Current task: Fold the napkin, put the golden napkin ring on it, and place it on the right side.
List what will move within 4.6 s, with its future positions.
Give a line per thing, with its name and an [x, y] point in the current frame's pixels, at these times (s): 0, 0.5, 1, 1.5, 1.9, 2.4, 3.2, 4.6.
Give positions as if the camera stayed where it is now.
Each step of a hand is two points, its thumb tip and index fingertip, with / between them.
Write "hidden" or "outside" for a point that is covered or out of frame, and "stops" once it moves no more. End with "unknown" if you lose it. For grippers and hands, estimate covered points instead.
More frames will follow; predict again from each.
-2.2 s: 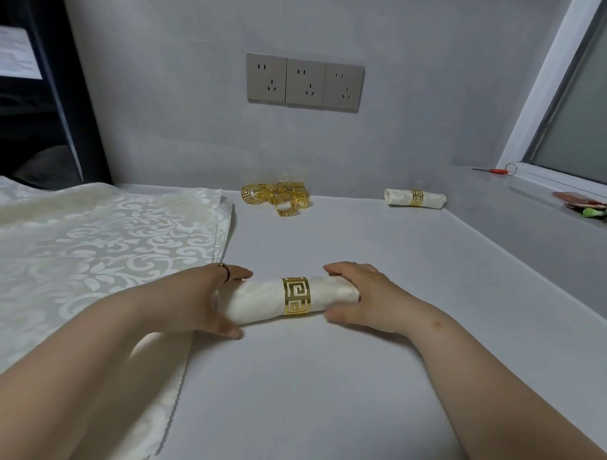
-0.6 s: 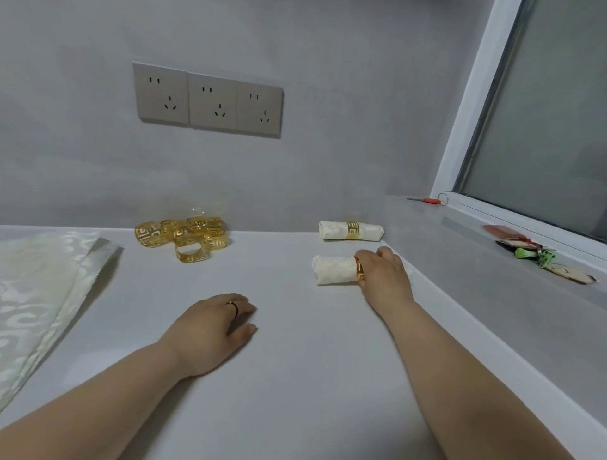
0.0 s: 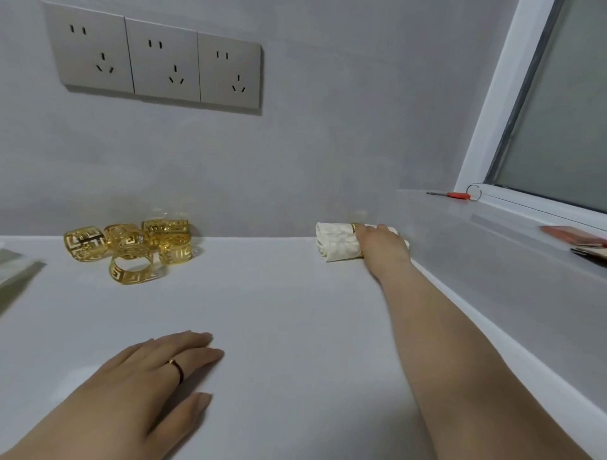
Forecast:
cream patterned napkin: [13, 267] [13, 267] [13, 267] [13, 267] [13, 267] [13, 267] outside [215, 415]
left hand: [215, 368]/[222, 360] [216, 366]/[240, 346] [175, 415]/[242, 320] [102, 425]/[138, 406] unknown
right hand: [373, 243]/[361, 223] [362, 248]/[359, 231] [346, 274]/[351, 262] outside outside outside unknown

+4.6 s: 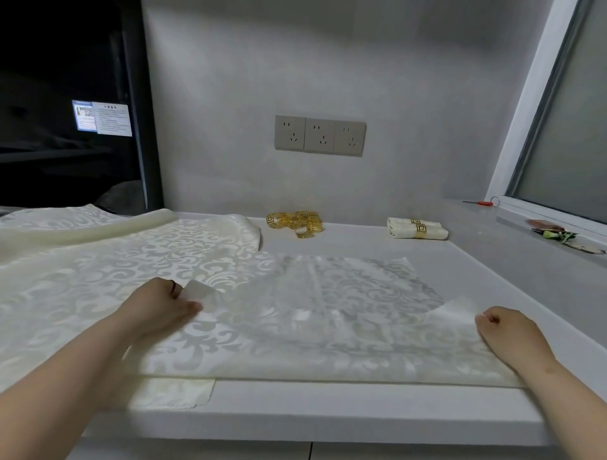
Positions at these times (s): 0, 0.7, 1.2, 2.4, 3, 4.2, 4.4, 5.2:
cream patterned napkin: [327, 318] [325, 313] [319, 318] [316, 314] [315, 297] [322, 326] [323, 326] [316, 341]
left hand: [197, 306]/[167, 301] [269, 294]/[264, 279] [240, 355]/[253, 303] [305, 306]/[306, 282] [298, 303]/[309, 281] [206, 359]/[206, 352] [241, 329]/[254, 302] [298, 307]/[299, 283]
right hand: [484, 318]/[491, 336] [415, 303]/[418, 277] [350, 346]/[343, 305] [333, 254]/[333, 245] [327, 238]/[327, 236] [436, 380]/[421, 372] [443, 348]/[431, 349] [307, 292]/[311, 277]

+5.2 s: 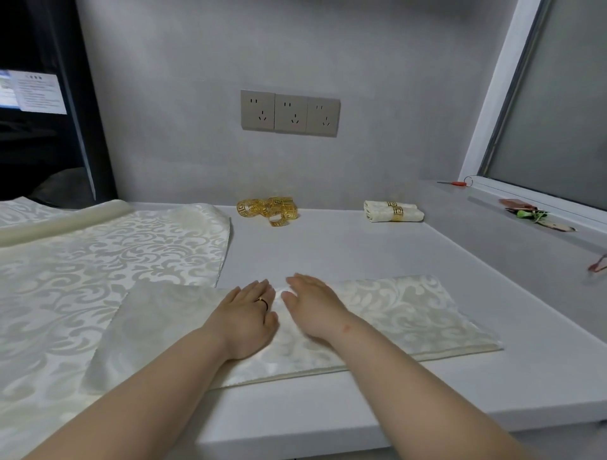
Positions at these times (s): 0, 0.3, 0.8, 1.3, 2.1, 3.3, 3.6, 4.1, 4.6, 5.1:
cream patterned napkin: [296, 337] [292, 332] [286, 329] [292, 321] [292, 321] [239, 335] [307, 329] [318, 339] [313, 343] [309, 337]
left hand: [274, 305]/[275, 278] [258, 301]/[257, 276] [166, 299]/[161, 276] [161, 300]/[153, 272] [154, 287]/[139, 292] [217, 189]/[224, 195] [320, 226]/[325, 243] [308, 335]/[298, 303] [257, 369]/[279, 308] [255, 373]/[280, 306]
right hand: [284, 288]/[287, 270] [313, 300]/[330, 277] [360, 291]/[365, 270] [273, 374]/[264, 383] [247, 366]/[240, 365] [241, 205]/[222, 219] [320, 206]/[304, 231] [376, 322]/[398, 318] [370, 327]/[378, 322] [309, 389]/[295, 326]

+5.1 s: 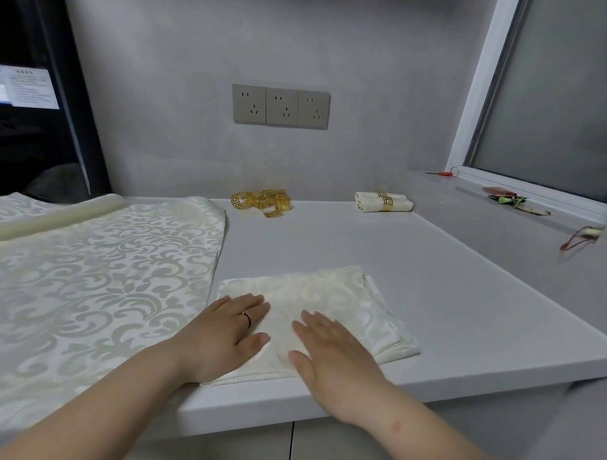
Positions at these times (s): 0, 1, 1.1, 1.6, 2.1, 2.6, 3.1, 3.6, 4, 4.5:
cream patterned napkin: [303, 313] [304, 319] [307, 314] [285, 327] [273, 338] [266, 339] [262, 322] [264, 320] [262, 318] [264, 303]
left hand: [255, 341]/[275, 289] [255, 366]/[267, 372] [244, 339]/[249, 351] [227, 304]/[257, 283] [253, 441]/[259, 387] [217, 407]/[234, 395] [214, 332]/[188, 373] [224, 356]/[230, 356] [231, 374]/[224, 370] [222, 303]/[225, 298]
right hand: [304, 353]/[290, 306] [328, 292]/[325, 273] [348, 291]/[343, 274] [361, 364]/[332, 318] [308, 400]/[310, 368] [338, 386]/[323, 377] [318, 327]/[322, 333] [322, 332]/[323, 323] [317, 367]/[309, 340] [313, 297]/[310, 307]

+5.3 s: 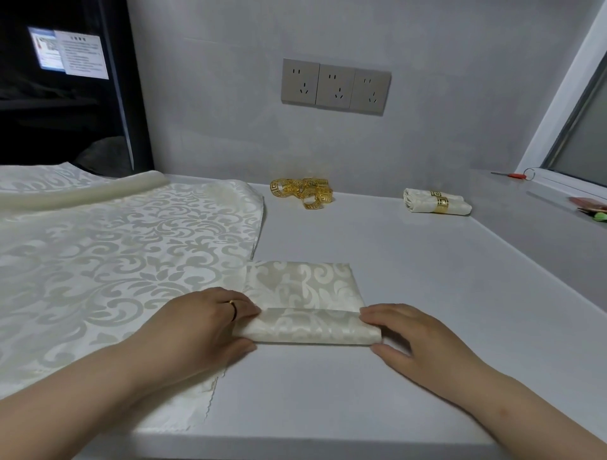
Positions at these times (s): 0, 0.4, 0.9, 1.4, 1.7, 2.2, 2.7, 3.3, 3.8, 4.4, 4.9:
cream patterned napkin: [303, 308] [305, 323] [305, 321] [306, 313] [308, 355] [303, 322] [311, 320] [307, 319] [309, 299] [292, 269] [291, 265]
left hand: [258, 351]/[259, 336] [259, 329]/[260, 327] [262, 303]/[268, 310] [258, 335]/[276, 283] [246, 383]/[260, 329] [276, 292]/[266, 278] [328, 325]/[339, 278] [330, 325]/[340, 279] [345, 295]/[344, 281] [312, 266]/[315, 257] [315, 265]/[313, 257]
right hand: [364, 345]/[348, 320] [368, 338]/[357, 342] [358, 306]/[363, 301] [354, 319]/[343, 299] [366, 355]/[364, 354] [347, 293]/[357, 308] [353, 335]/[355, 319] [345, 319]/[337, 302] [343, 306]/[347, 300] [310, 210]/[312, 186] [312, 195]/[310, 190]

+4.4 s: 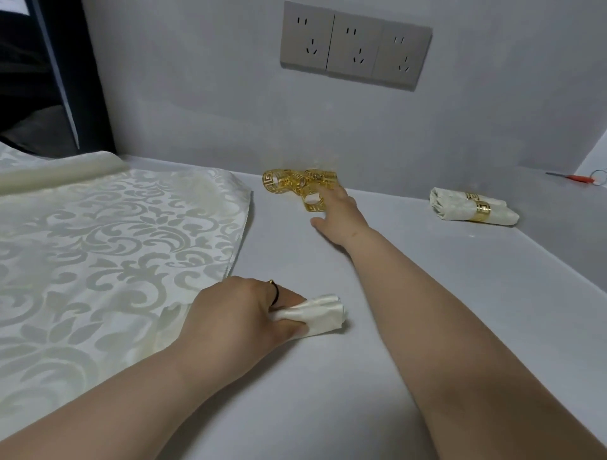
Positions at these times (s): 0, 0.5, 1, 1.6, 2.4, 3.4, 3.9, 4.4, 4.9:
cream patterned napkin: [280, 321] [279, 316] [272, 317] [274, 315] [274, 303] [291, 315] [290, 325] [288, 310] [285, 298]
golden napkin ring: [314, 203] [321, 203] [361, 288] [361, 314] [353, 307] [332, 329] [320, 342] [291, 331] [285, 316]
left hand: [311, 316]/[317, 302] [317, 318]/[314, 303] [305, 311]/[309, 290] [301, 305]/[305, 284] [308, 302]/[322, 290] [361, 366]/[314, 281] [338, 341]/[324, 301] [298, 316]/[295, 287] [301, 309]/[281, 281]
right hand: [313, 215]/[316, 182] [316, 194]/[314, 187] [349, 261]/[354, 267] [339, 295]/[344, 268] [344, 288]/[349, 255] [325, 299]/[335, 278] [332, 311]/[330, 315] [363, 289]/[366, 293] [330, 308]/[328, 296]

